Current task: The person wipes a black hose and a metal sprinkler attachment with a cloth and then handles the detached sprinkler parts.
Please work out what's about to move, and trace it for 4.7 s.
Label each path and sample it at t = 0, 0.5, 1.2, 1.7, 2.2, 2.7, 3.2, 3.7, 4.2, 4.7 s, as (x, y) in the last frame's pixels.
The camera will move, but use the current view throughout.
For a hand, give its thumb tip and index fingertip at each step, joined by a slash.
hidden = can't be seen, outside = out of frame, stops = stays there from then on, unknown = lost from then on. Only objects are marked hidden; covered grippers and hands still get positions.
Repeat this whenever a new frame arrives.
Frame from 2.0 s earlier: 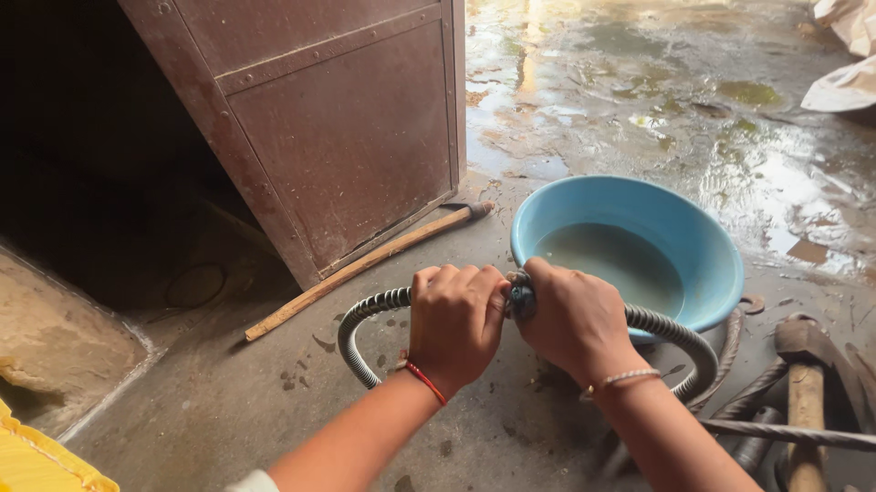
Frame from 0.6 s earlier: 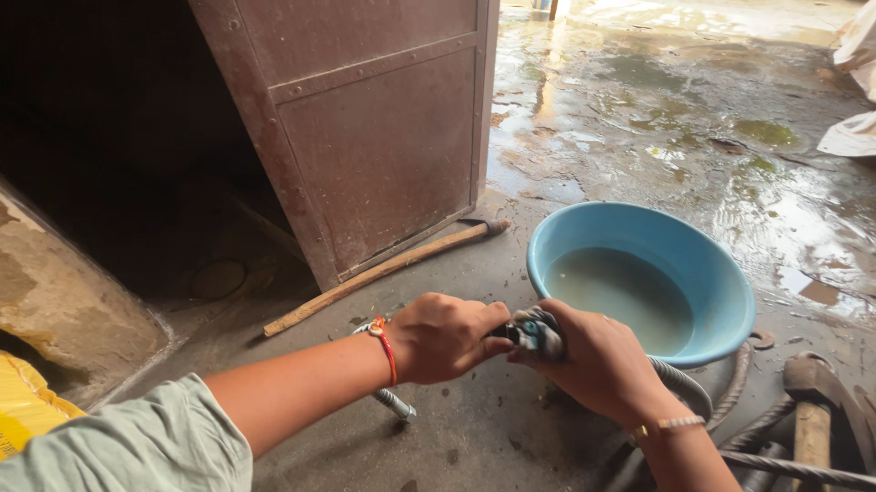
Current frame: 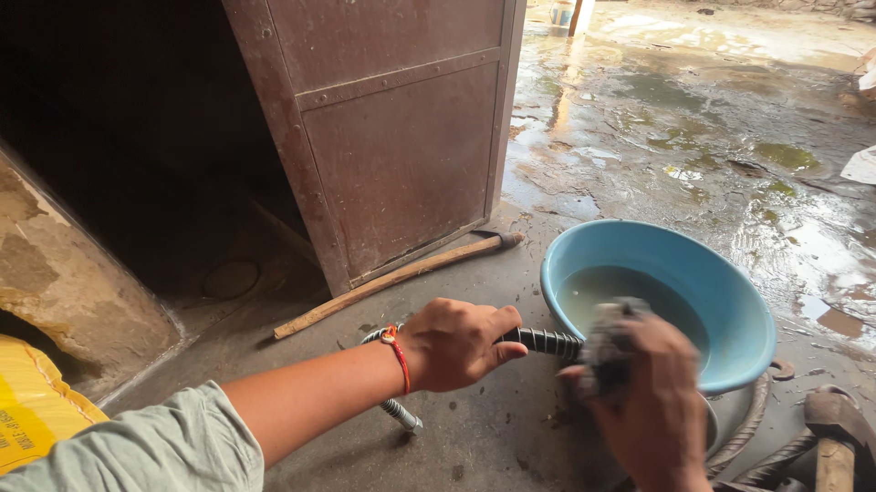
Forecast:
black and silver ribbed flexible hose: (527, 339) (500, 347) (506, 343) (508, 341) (384, 340) (383, 345) (381, 345) (373, 345) (372, 342) (377, 336)
wet grey patterned cloth: (606, 350) (538, 354) (565, 358) (564, 355) (548, 367) (561, 381) (564, 386) (558, 385) (555, 389) (583, 395)
left hand: (522, 350)/(503, 333) (494, 359)/(477, 342) (497, 353)/(479, 336) (498, 352)/(483, 336) (509, 379)/(502, 347) (525, 397)/(508, 360) (509, 389)/(501, 359) (488, 377)/(491, 359) (481, 377)/(482, 363) (499, 379)/(484, 353)
right hand: (574, 373)/(631, 325) (527, 372)/(536, 362) (569, 378)/(577, 344) (568, 369)/(576, 336) (532, 394)/(538, 360) (577, 408)/(587, 375) (554, 405)/(580, 365) (527, 415)/(544, 404) (548, 408)/(562, 363) (569, 402)/(591, 368)

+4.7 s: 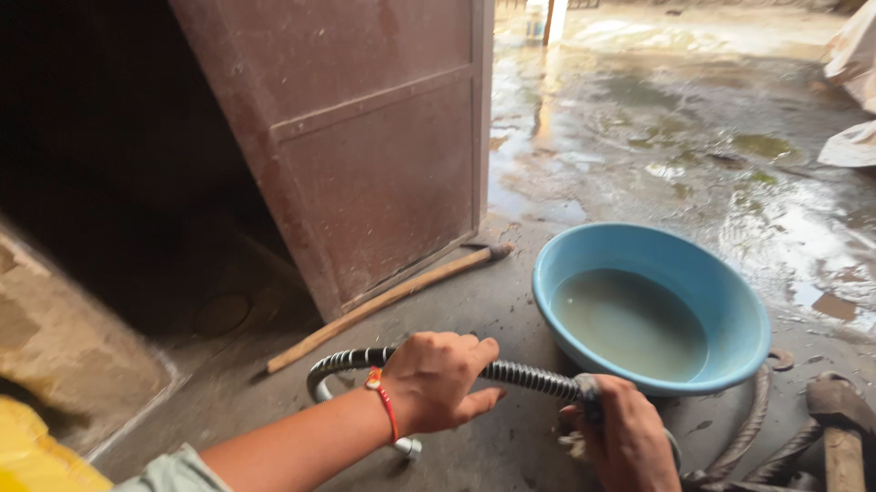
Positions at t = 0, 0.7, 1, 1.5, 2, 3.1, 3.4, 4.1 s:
black and silver ribbed flexible hose: (372, 357) (398, 360) (389, 357) (407, 359) (405, 370) (400, 370) (397, 377) (390, 377)
wet grey patterned cloth: (586, 403) (579, 386) (618, 426) (609, 409) (600, 391) (570, 406) (571, 409) (561, 413)
left hand: (497, 393)/(480, 367) (509, 389)/(502, 371) (503, 385)/(496, 369) (522, 380)/(518, 372) (523, 400)/(523, 387) (521, 405)/(520, 389) (517, 416)/(517, 400) (505, 419)/(500, 408)
right hand: (572, 411)/(591, 375) (585, 401)/(588, 362) (627, 422)/(638, 385) (579, 427)/(558, 371) (615, 405)/(608, 355) (553, 424)/(578, 375) (546, 443)/(561, 427) (579, 435)/(579, 407)

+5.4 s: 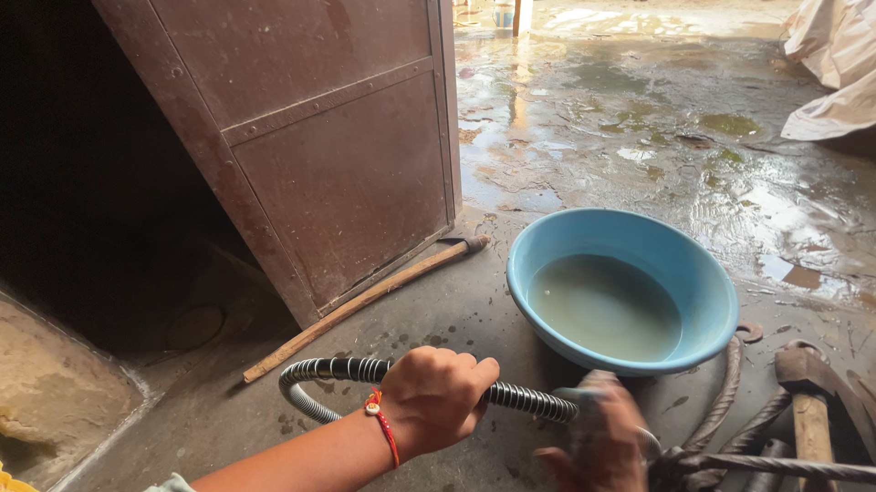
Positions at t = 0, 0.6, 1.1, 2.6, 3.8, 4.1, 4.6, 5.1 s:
black and silver ribbed flexible hose: (359, 369) (361, 373) (355, 374) (360, 371) (386, 353) (382, 346) (366, 355) (332, 362)
wet grey patterned cloth: (580, 414) (566, 425) (576, 431) (569, 421) (605, 424) (579, 407) (565, 424) (542, 459)
left hand: (478, 397)/(472, 388) (474, 409)/(468, 400) (469, 414)/(465, 404) (504, 428)/(484, 400) (513, 385)/(520, 373) (494, 376)/(500, 369) (470, 383)/(477, 377) (428, 413)/(436, 399)
right hand: (557, 410)/(597, 374) (545, 450)/(552, 442) (546, 439)/(570, 400) (557, 427)/(562, 410) (623, 386)/(627, 361) (547, 437)/(574, 375) (565, 425)/(567, 387) (512, 463)/(530, 459)

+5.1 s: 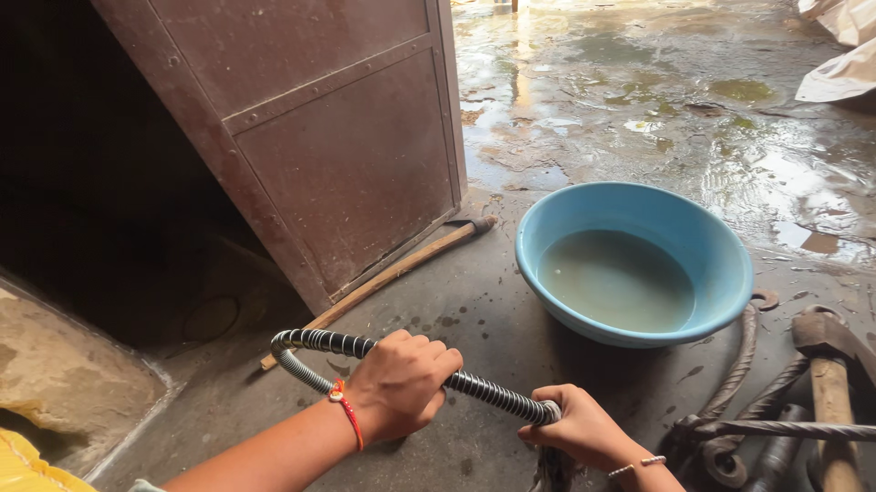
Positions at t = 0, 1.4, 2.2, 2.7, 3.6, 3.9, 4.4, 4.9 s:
black and silver ribbed flexible hose: (339, 343) (348, 370) (343, 378) (339, 378) (336, 379) (333, 381) (335, 377) (340, 369)
wet grey patterned cloth: (550, 430) (549, 436) (558, 434) (558, 438) (563, 448) (567, 444) (572, 437) (581, 440)
left hand: (436, 388)/(443, 374) (496, 420)/(508, 405) (486, 428)/(500, 414) (484, 420)/(498, 410) (476, 425)/(494, 415) (475, 426)/(492, 414) (480, 420)/(492, 411) (484, 411)/(496, 406)
right hand: (520, 435)/(538, 431) (537, 435)/(547, 410) (534, 466)/(558, 449) (565, 441)/(560, 416) (552, 441)/(565, 421) (561, 439)/(567, 430) (558, 451)/(562, 431) (573, 442)/(577, 428)

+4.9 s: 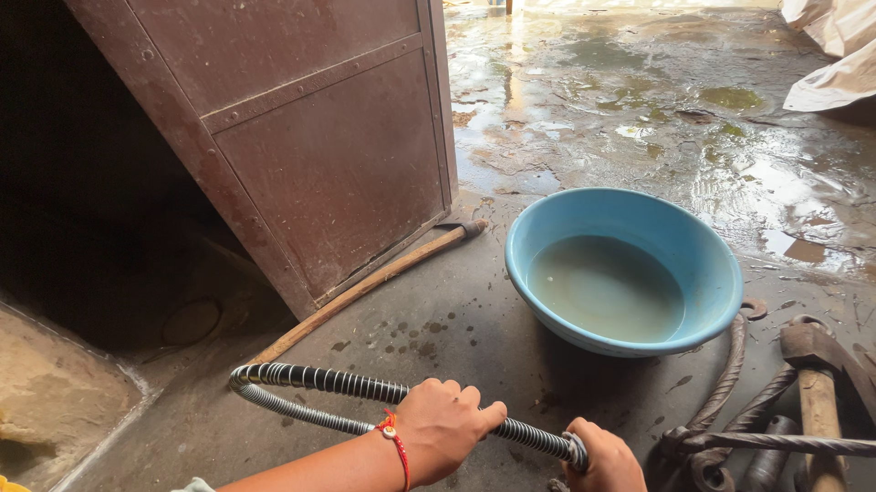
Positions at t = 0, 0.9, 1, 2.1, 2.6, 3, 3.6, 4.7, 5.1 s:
black and silver ribbed flexible hose: (326, 380) (327, 379) (327, 378) (304, 361) (295, 389) (300, 387) (300, 381) (277, 423) (421, 373)
wet grey patterned cloth: (575, 454) (582, 450) (582, 450) (554, 397) (528, 412) (530, 411) (549, 413) (590, 389) (639, 324)
left hand: (474, 427)/(487, 421) (471, 424)/(489, 413) (472, 424)/(489, 413) (470, 365)/(477, 359) (468, 373)/(467, 370) (470, 372)/(472, 368) (463, 384)/(472, 375) (440, 405)/(431, 380) (430, 394)/(418, 386)
right hand: (566, 455)/(571, 441) (574, 453)/(578, 436) (575, 462)/(576, 440) (533, 392)/(550, 382) (526, 407)/(544, 375) (534, 404)/(545, 368) (562, 420)/(554, 386) (643, 371)/(599, 357) (707, 313)/(665, 312)

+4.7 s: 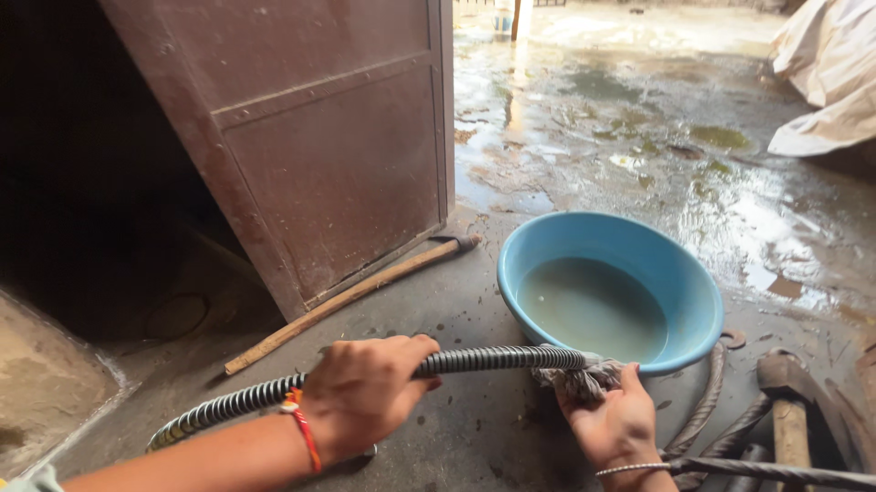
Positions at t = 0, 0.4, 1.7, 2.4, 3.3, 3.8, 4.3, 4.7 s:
black and silver ribbed flexible hose: (267, 395) (416, 352) outside outside outside outside (496, 466) outside
wet grey patterned cloth: (580, 379) (636, 315) (507, 265) (495, 252) (444, 258) (479, 250) (397, 260) (514, 284)
left hand: (435, 383)/(427, 358) (426, 372)/(414, 364) outside (472, 230)/(485, 236) (424, 253)/(455, 243) (468, 257)/(485, 247) (356, 224)/(376, 216) (517, 322)/(532, 284)
right hand: (634, 363)/(591, 348) (704, 308)/(662, 305) (484, 213)/(520, 236) (482, 247)/(519, 198) (536, 272)/(527, 277) (462, 324)/(494, 339) (560, 262)/(541, 291) (537, 283)/(524, 284)

